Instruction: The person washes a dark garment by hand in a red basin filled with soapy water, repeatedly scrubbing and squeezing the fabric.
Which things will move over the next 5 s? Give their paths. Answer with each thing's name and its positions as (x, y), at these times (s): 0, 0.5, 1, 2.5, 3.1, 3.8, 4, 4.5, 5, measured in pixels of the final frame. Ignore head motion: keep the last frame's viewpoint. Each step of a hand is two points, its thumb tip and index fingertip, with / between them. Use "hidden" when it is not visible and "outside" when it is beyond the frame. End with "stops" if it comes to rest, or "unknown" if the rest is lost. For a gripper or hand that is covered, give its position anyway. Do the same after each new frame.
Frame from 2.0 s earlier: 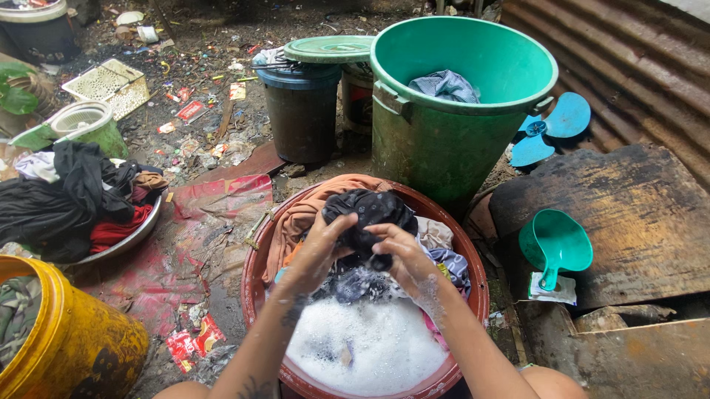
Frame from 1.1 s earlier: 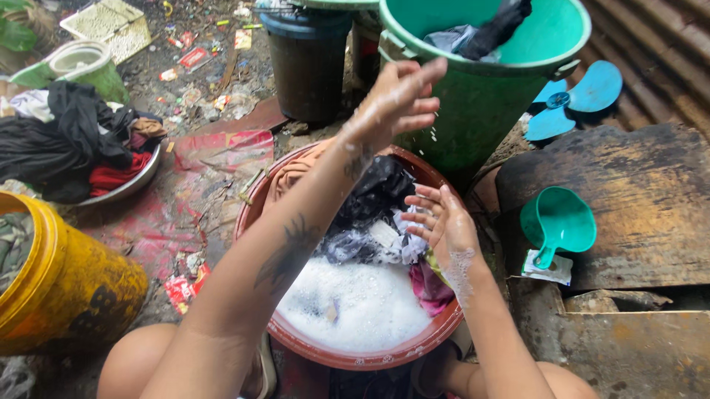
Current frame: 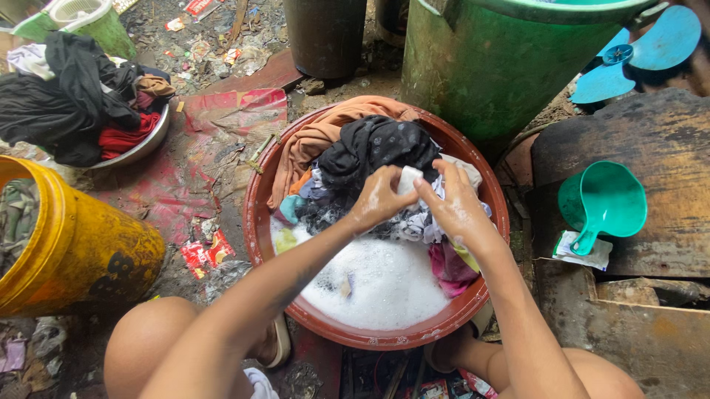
dark grey garment: (338, 219) (362, 220) (336, 268) (397, 228) (382, 212) (347, 212) (357, 206) (355, 209) (391, 224)
white soap bar: (409, 180) (424, 183) (411, 205) (463, 193) (480, 181) (430, 196) (424, 198) (410, 202) (422, 206)
left hand: (419, 195)/(406, 183) (370, 255)/(380, 246) (337, 260)/(341, 250) (303, 148)/(298, 144) (381, 212)/(391, 189) (358, 162)/(367, 149) (349, 158)/(355, 154) (309, 146)/(306, 137) (366, 227)/(362, 208)
right hand: (416, 181)/(435, 161) (414, 184)/(404, 171) (407, 211)/(403, 203) (440, 171)/(435, 171) (465, 146)/(460, 155) (399, 198)/(410, 192) (363, 239)/(380, 234) (395, 193)/(391, 191) (407, 216)/(399, 206)

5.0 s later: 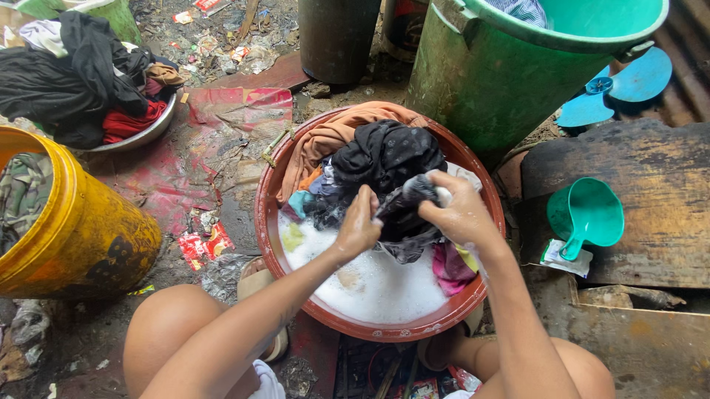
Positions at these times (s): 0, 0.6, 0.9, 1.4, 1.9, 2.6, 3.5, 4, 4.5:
dark grey garment: (406, 216) (394, 208) (395, 219) (351, 236) (338, 188) (366, 195) (369, 207) (371, 203) (368, 189)
white soap bar: (443, 196) (420, 204) (409, 208) (389, 215) (387, 199) (384, 177) hidden hidden hidden
left hand: (375, 222)/(372, 204) (340, 193)/(353, 165) (360, 241)/(367, 226) (374, 208)/(375, 199) (339, 167)/(348, 161) (373, 176)/(390, 162) (385, 201)/(397, 198) (376, 198)/(388, 196) (375, 188)/(385, 180)
right hand: (421, 209)/(414, 199) (454, 219)/(437, 184) (421, 222)/(414, 188) (369, 211)/(368, 210) (406, 278)/(399, 274) (384, 190)/(387, 163) (403, 196)/(402, 185) (412, 183)/(397, 180) (396, 188)/(381, 176)

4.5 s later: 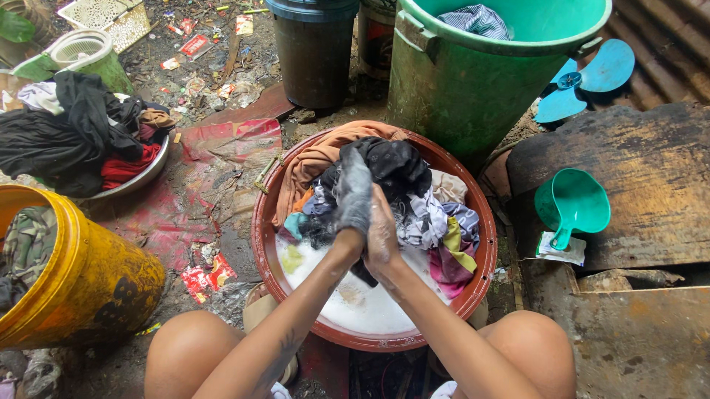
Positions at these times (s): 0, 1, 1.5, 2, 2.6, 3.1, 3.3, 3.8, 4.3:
dark grey garment: (355, 199) (377, 206) (372, 235) (353, 205) (349, 222) (374, 231) (347, 218) (351, 214) (360, 217)
left hand: (361, 198)/(370, 190) (392, 212)/(401, 202) (384, 220)/(400, 221) (330, 176)/(350, 176) (364, 203)/(379, 203) (385, 222)/(390, 221) (357, 189)/(364, 196) (363, 200)/(374, 202) (365, 194)/(373, 191)
right hand: (379, 196)/(365, 186) (402, 189)/(386, 177) (390, 193)/(378, 187) (405, 193)/(390, 188) (368, 216)/(362, 199) (382, 198)/(363, 193) (367, 205)/(358, 194) (386, 205)/(380, 191) (390, 200)/(380, 202)

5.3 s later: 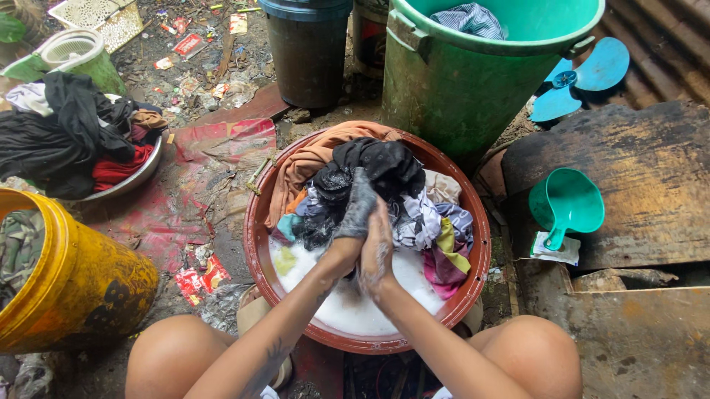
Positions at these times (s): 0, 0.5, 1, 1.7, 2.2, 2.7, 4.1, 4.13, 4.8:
dark grey garment: (357, 211) (349, 205) (318, 167) (363, 224) (371, 211) (329, 218) (353, 214) (359, 216) (321, 243)
white soap bar: hidden hidden (402, 212) hidden hidden (367, 238) (399, 178) (399, 178) hidden
left hand: (368, 215)/(370, 202) (362, 244)/(362, 226) (304, 161)/(329, 159) (346, 211)/(362, 213) (331, 205)/(347, 206) (334, 209)/(341, 207) (354, 218)/(370, 201) (354, 223)/(371, 206) (337, 184)/(339, 195)
right hand: (375, 212)/(372, 194) (374, 212)/(356, 200) (411, 198)/(400, 190) (381, 194)/(363, 186) (388, 190)/(370, 187) (369, 225)/(361, 215) (388, 170)/(375, 172) (387, 168)/(369, 172) (370, 183)/(356, 186)

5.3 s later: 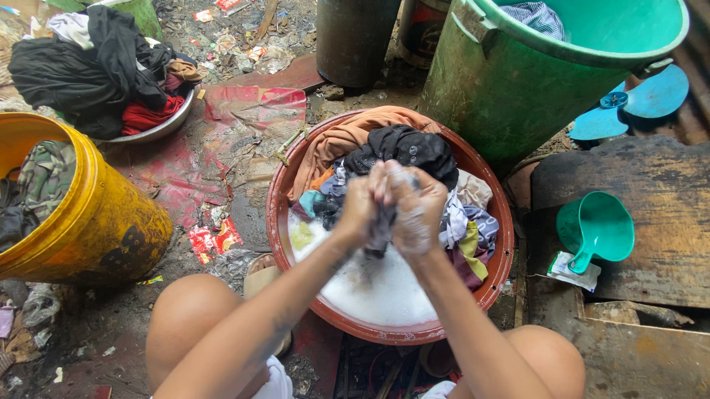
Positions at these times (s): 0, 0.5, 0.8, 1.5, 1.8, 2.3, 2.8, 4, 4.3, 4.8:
dark grey garment: (383, 219) (401, 245) (382, 214) (386, 242) (380, 220) (410, 222) (388, 230) (390, 190) (406, 207) (395, 209)
left hand: (377, 166)/(393, 187) (404, 200)/(412, 219) (391, 178)/(401, 182) (408, 198)/(418, 207) (401, 177)/(395, 196) (402, 192)/(410, 213) (413, 231)/(411, 219) (370, 152)/(384, 158) (399, 191)/(411, 200) (398, 163)/(399, 174)
right hand: (389, 167)/(385, 177) (410, 170)/(409, 183) (412, 198)/(394, 200) (392, 180)/(395, 184) (396, 207)/(411, 201) (411, 158)/(408, 170) (427, 157)/(431, 166) (430, 200)/(438, 199) (396, 168)/(394, 189) (448, 160)/(451, 184)

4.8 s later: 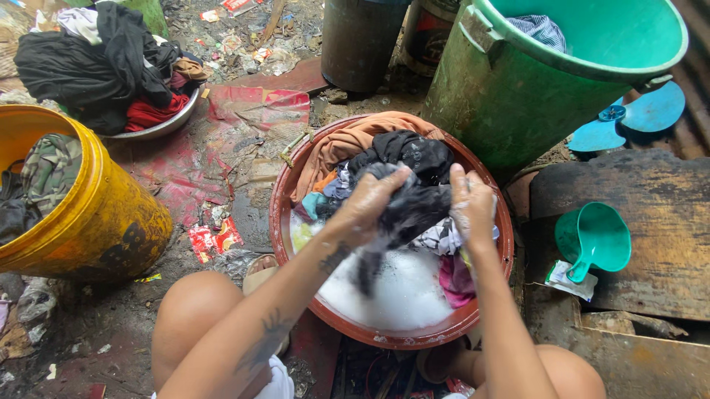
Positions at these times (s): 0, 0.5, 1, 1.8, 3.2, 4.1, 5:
dark grey garment: (402, 213) (384, 178) (412, 222) (415, 216) (417, 229) (398, 208) (376, 187)
left hand: (407, 167)/(407, 178) (340, 115)/(359, 117) (416, 196)/(427, 208) (397, 186)/(410, 195) (399, 199)/(414, 216) (408, 181)/(418, 193) (363, 155)/(367, 152)
right hand: (456, 167)/(457, 191) (446, 185)/(442, 172) (404, 170)/(413, 194) (407, 182)/(410, 197) (413, 165)/(416, 193) (438, 206)/(420, 231) (432, 204)/(435, 179)

